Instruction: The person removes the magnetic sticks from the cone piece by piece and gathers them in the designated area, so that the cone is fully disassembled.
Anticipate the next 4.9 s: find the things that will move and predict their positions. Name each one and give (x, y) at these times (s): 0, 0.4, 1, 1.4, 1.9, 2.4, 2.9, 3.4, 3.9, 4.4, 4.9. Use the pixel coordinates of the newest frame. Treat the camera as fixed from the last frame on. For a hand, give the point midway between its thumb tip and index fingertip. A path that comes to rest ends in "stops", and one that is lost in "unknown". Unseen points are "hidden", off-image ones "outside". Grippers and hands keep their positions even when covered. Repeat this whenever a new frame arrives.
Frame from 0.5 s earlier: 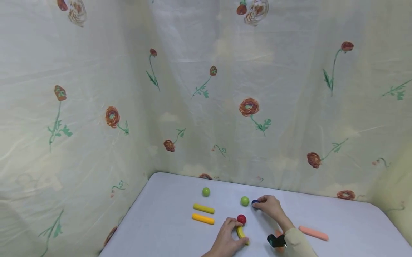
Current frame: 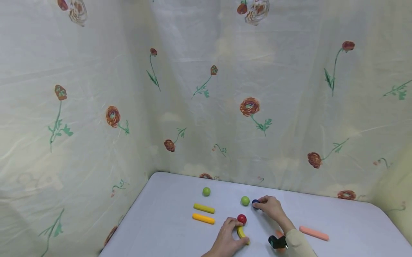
curved yellow magnetic stick: (241, 235) (242, 234) (241, 234) (242, 235) (242, 234) (247, 238) (251, 237) (253, 234) (255, 234) stops
red magnetic ball: (242, 219) (242, 219) (242, 219) (242, 219) (242, 219) (238, 224) (240, 224) (240, 228) (242, 231) (245, 234) (245, 235)
left hand: (250, 224) (249, 224) (248, 224) (245, 221) (244, 221) (243, 217) (243, 217) (245, 220) (246, 223) (249, 226) (250, 227)
right hand: (257, 199) (261, 200) (255, 218) (249, 231) (247, 231) (255, 234) (258, 230) (260, 225) stops

